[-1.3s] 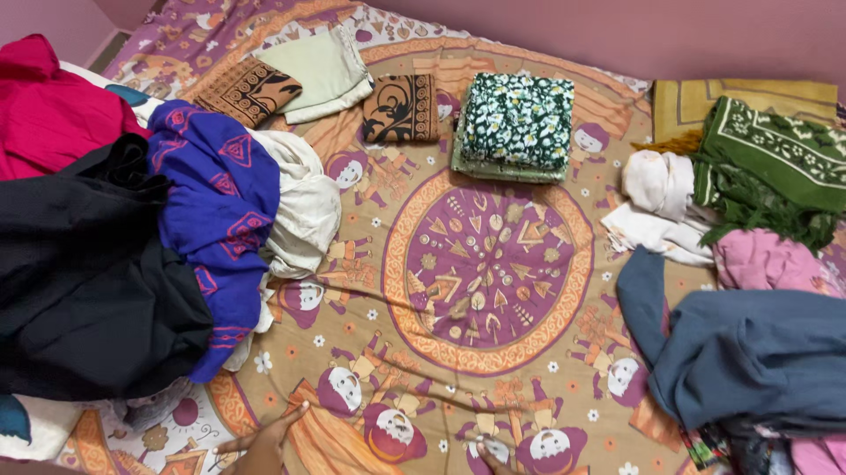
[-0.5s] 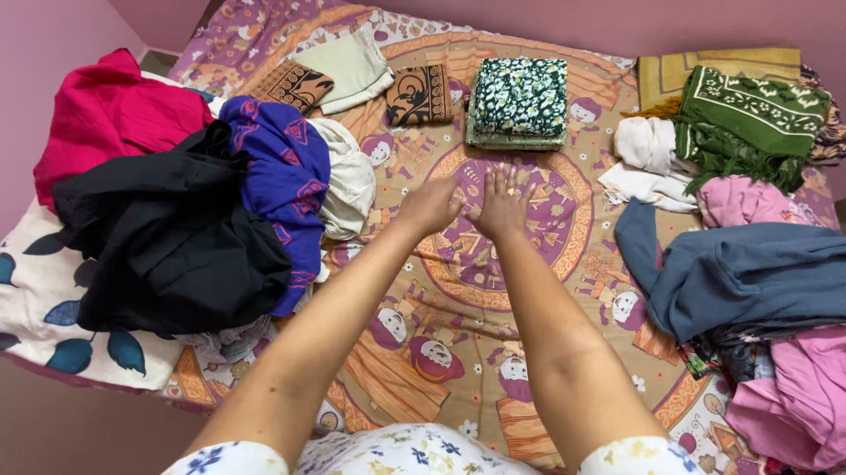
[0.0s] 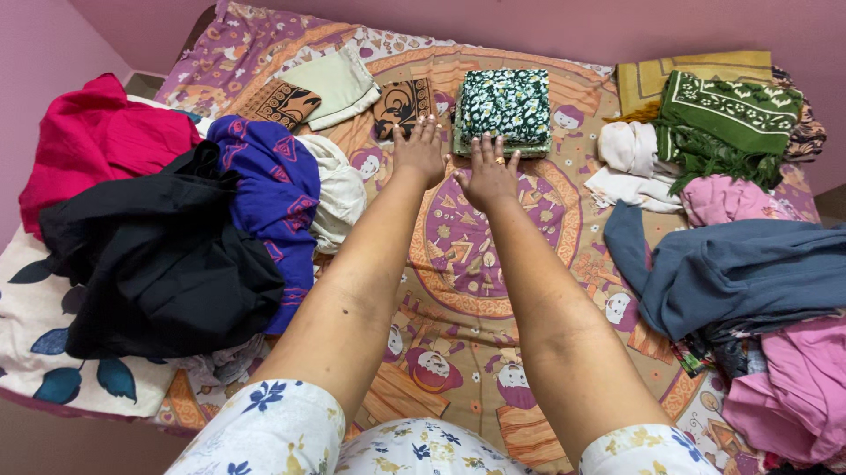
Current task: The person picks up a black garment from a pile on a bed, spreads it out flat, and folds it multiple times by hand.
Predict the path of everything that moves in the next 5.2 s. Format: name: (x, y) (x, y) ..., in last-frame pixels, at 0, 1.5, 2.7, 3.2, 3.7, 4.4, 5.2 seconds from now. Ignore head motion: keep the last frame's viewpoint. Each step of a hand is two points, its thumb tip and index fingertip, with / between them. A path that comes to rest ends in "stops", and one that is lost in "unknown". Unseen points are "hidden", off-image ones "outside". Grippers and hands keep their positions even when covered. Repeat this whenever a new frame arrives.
left hand: (446, 156)/(438, 126) (434, 186)/(427, 155) (439, 161)/(428, 158) (438, 197)/(437, 193) (481, 191)/(476, 176) (426, 183)/(430, 161) (235, 167)/(217, 144)
right hand: (456, 171)/(477, 137) (442, 183)/(463, 149) (464, 150)/(463, 163) (475, 171)/(474, 184) (476, 180)/(475, 193) (451, 161)/(465, 146) (369, 157)/(386, 129)

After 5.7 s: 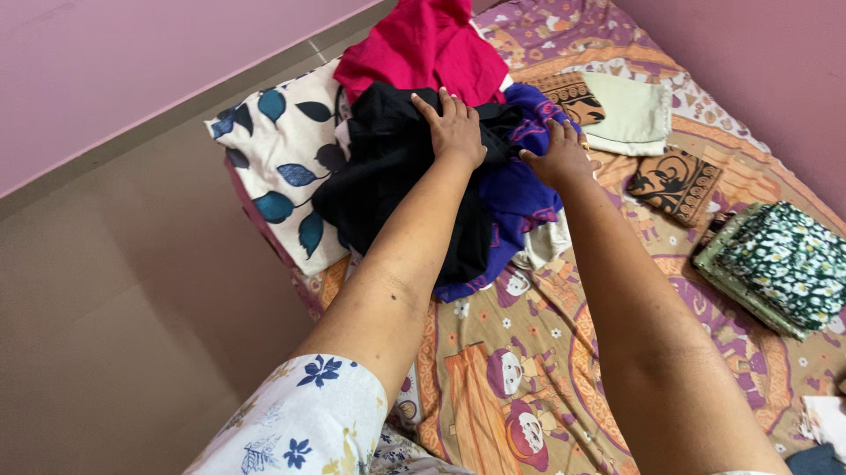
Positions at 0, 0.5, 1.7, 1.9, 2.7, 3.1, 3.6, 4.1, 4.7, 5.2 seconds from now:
black garment: (397, 178) (402, 180) (549, 144) (565, 137) (581, 155) (638, 179) (743, 265) (677, 321) (624, 349) (624, 349)
purple cloth with pink print: (518, 191) (518, 191) (518, 191) (518, 191) (518, 191) (518, 191) (518, 191) (518, 191) (518, 191) (531, 217)
left hand: (477, 149)/(464, 105) (514, 122)/(514, 112) (608, 122)/(593, 48) (552, 159)/(549, 118) (700, 177)/(713, 130) (546, 223)/(541, 213) (660, 186)/(659, 161) (646, 310)/(655, 303) (572, 339)/(582, 312) (491, 280)/(498, 267)
right hand: (523, 157)/(555, 118) (498, 143)/(515, 123) (675, 61)/(672, 53) (740, 57)/(724, 51) (779, 130)/(775, 117) outside outside outside (603, 394)/(636, 367) (556, 425)/(570, 386)

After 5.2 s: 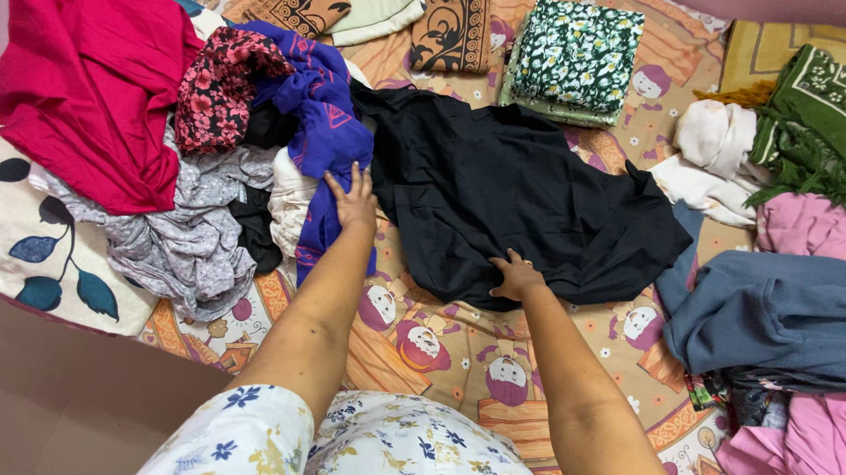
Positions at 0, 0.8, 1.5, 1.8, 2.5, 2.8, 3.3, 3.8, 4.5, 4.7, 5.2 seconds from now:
black garment: (516, 198) (527, 208) (496, 197) (486, 201) (481, 205) (479, 208) (484, 222) (474, 204) (503, 235) (507, 248) (503, 249)
purple cloth with pink print: (320, 132) (287, 95) (105, 90) (110, 97) stops
cream cloth: (291, 198) (353, 126) (198, 120) (180, 153) stops
left hand: (372, 209)/(374, 192) (273, 137)/(256, 116) (441, 252)/(433, 217) (426, 288)/(435, 249) (443, 326)/(444, 305) (449, 324)/(448, 323) (425, 279)/(410, 270) (434, 287)/(428, 280) (453, 264)/(466, 243) (433, 277)/(442, 268) (443, 277)/(435, 236)
right hand: (490, 296)/(489, 257) (469, 277)/(470, 230) (446, 259)/(448, 254) (541, 263)/(577, 238) (574, 280)/(568, 253) (558, 285)/(557, 282) (589, 332)/(589, 333) (628, 258)/(638, 252) (488, 303)/(484, 286) (499, 337)/(492, 329) (569, 256)/(619, 231)

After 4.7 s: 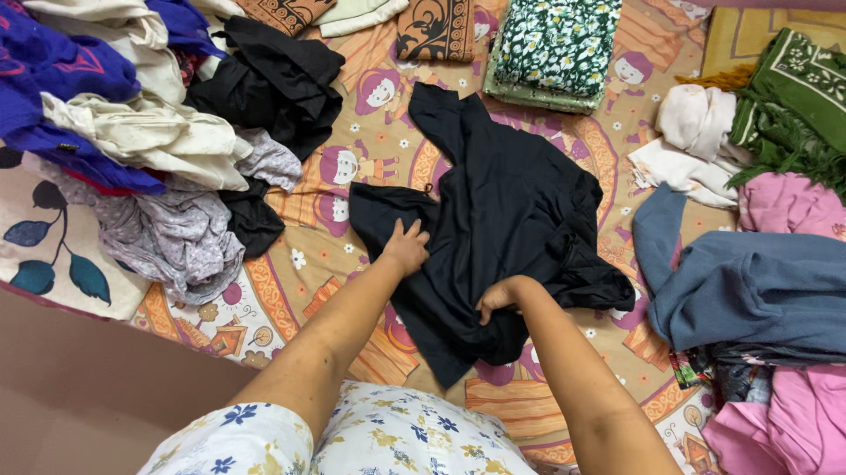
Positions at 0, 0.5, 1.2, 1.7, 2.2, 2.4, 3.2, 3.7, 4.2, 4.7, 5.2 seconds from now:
black garment: (496, 231) (491, 232) (496, 247) (525, 259) (486, 228) (487, 216) (525, 223) (529, 216) (530, 225) (529, 228) (537, 227)
left hand: (421, 260)/(430, 252) (431, 260)/(422, 219) (431, 271)/(402, 232) (403, 232)/(390, 218) (379, 118)/(368, 106) (419, 191)/(406, 147) (338, 226)/(326, 213) (453, 267)/(444, 239) (429, 277)/(432, 272) (391, 279)/(396, 264) (378, 256)/(373, 230)
right hand: (487, 318)/(481, 311) (556, 237)/(605, 211) (627, 231)/(618, 255) (640, 295)/(655, 296) (579, 217)/(629, 183) (570, 247)/(625, 230) (606, 230)/(643, 222) (473, 267)/(487, 237) (496, 316)/(501, 288) (512, 323)/(519, 299) (549, 319)/(570, 300)

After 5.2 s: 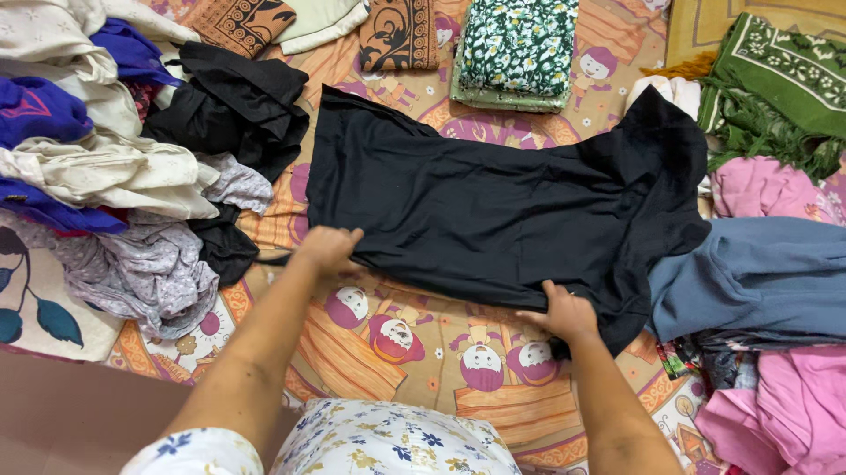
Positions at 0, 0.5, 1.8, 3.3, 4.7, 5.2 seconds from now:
black garment: (509, 218) (496, 171) (499, 196) (521, 223) (524, 215) (524, 213)
left hand: (355, 262)/(348, 237) (287, 151)/(297, 139) (309, 153)/(260, 140) (322, 253)/(302, 252) (346, 183)/(349, 173) (328, 181)/(338, 145)
right hand: (531, 308)/(550, 287) (599, 260)/(597, 235) (665, 224)/(702, 221) (534, 213)/(540, 192) (552, 256)/(557, 250) (563, 277)/(562, 271)

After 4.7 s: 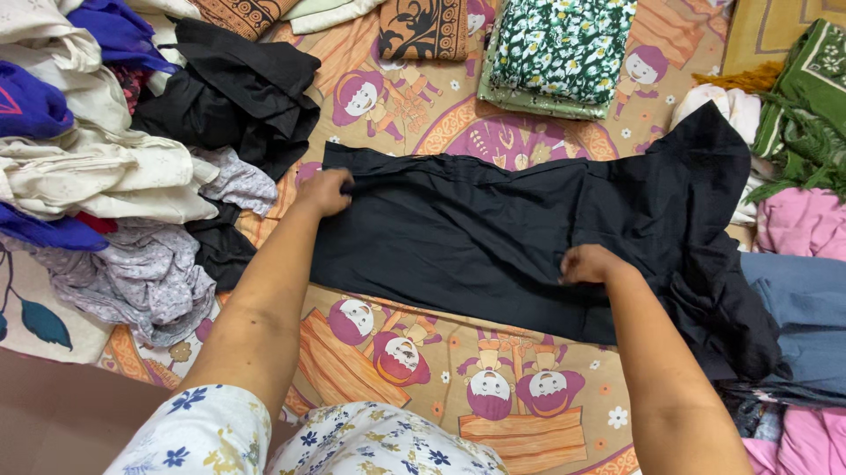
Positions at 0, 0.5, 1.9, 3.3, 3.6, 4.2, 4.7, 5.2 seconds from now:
black garment: (535, 237) (535, 236) (534, 238) (525, 233) (508, 217) (424, 193) (449, 195) (462, 202)
left hand: (344, 198)/(348, 186) (325, 196)/(335, 155) (312, 169)/(312, 166) (332, 222)/(319, 228) (276, 160)/(265, 168) (214, 147)/(168, 127) (401, 265)/(419, 237) (357, 246)/(380, 222)
right hand: (562, 279)/(567, 271) (572, 302)/(571, 293) (568, 290)/(574, 289) (479, 313)/(481, 266) (496, 292)/(488, 251) (489, 293)/(508, 265) (536, 295)/(550, 276) (638, 329)/(630, 329)

